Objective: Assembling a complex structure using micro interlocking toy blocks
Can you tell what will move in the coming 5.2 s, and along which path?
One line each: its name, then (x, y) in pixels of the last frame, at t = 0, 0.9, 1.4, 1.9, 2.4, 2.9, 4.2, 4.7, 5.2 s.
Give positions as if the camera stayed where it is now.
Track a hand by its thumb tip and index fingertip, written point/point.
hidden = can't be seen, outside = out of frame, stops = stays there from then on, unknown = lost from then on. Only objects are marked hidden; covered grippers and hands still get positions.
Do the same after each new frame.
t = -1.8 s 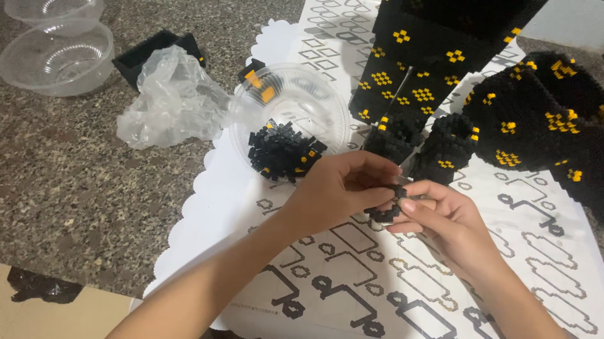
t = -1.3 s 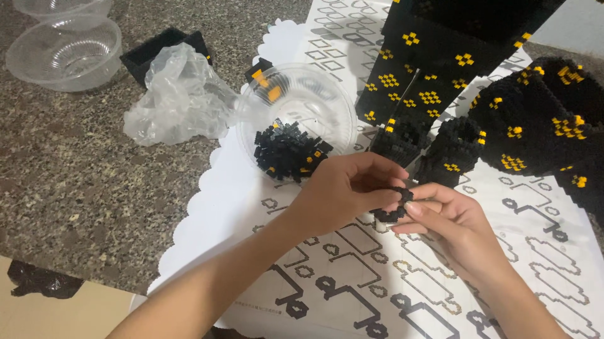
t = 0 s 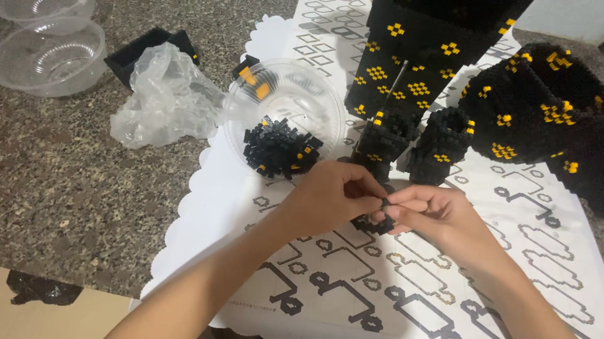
small black block ring with a yellow piece: (376, 218) (397, 240) (397, 239) (398, 242) (397, 240) (396, 245) (406, 202) (407, 204) (403, 200)
small white plastic hammer: hidden (403, 210) (407, 203) (405, 218) (394, 196) (378, 208) hidden hidden (376, 217)
left hand: (377, 204)/(382, 202) (391, 211)/(390, 217) (390, 203)/(410, 202) (397, 219)/(405, 217) (380, 194)/(391, 190) (368, 205)/(377, 200) (388, 198)/(388, 200) (390, 199)/(391, 200) (386, 196)/(389, 198)
right hand: (390, 211)/(384, 209) (404, 239)/(403, 221) (401, 237)/(404, 222) (403, 236)/(404, 221) (405, 256)/(402, 223) (405, 272)/(403, 228) (426, 213)/(411, 185) (428, 212)/(414, 186) (421, 206)/(406, 201)

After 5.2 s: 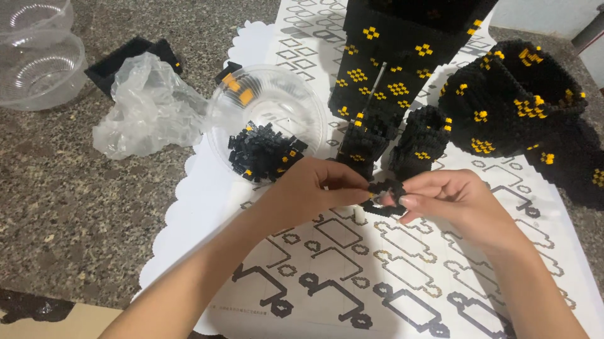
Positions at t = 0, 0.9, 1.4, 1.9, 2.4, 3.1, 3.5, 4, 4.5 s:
left hand: (367, 195)/(371, 196) (366, 199)/(370, 198) (363, 198)/(370, 200) (364, 208)/(370, 194) (362, 195)/(371, 184) (365, 196)/(370, 190) (365, 197)/(371, 192) (366, 200)/(369, 205) (366, 203)/(370, 209)
right hand: (403, 203)/(388, 198) (403, 204)/(390, 201) (403, 204)/(389, 198) (402, 202)/(386, 200) (401, 212)/(388, 196) (403, 211)/(391, 201) (403, 211)/(391, 205) (403, 219)/(393, 198) (406, 222)/(394, 195)

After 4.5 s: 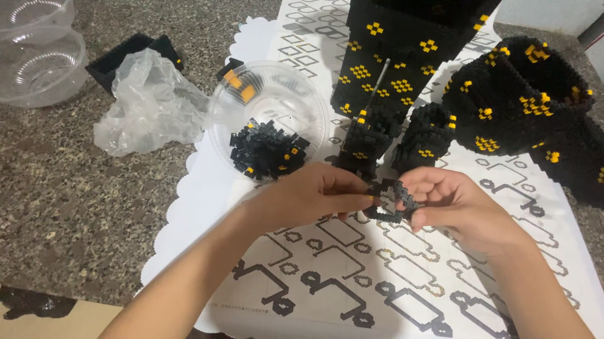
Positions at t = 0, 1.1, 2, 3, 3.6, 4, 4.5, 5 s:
small black block ring with a yellow piece: (390, 201) (386, 202) (381, 201) (377, 201) (389, 212) (387, 215) stops
small white plastic hammer: hidden hidden hidden (325, 257) (284, 250) stops
left hand: (369, 202)/(373, 209) (370, 197)/(369, 199) (366, 215)/(372, 185) (303, 253)/(311, 250) (296, 134)/(298, 139) (284, 165)/(300, 155) (287, 159)/(292, 157) (336, 168)/(336, 161)
right hand: (409, 221)/(397, 194) (404, 222)/(391, 198) (397, 220)/(385, 197) (392, 219)/(381, 191) (392, 202)/(393, 208) (384, 208)/(406, 214) (385, 208)/(399, 210) (378, 211)/(384, 211)

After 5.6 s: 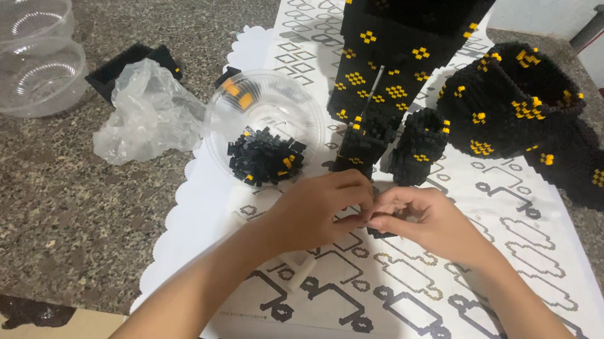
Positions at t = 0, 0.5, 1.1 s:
left hand: (368, 214)/(363, 216) (288, 134)/(291, 126) (277, 150)/(283, 144)
right hand: (370, 228)/(369, 222) (378, 222)/(374, 221) (381, 216)/(377, 220)

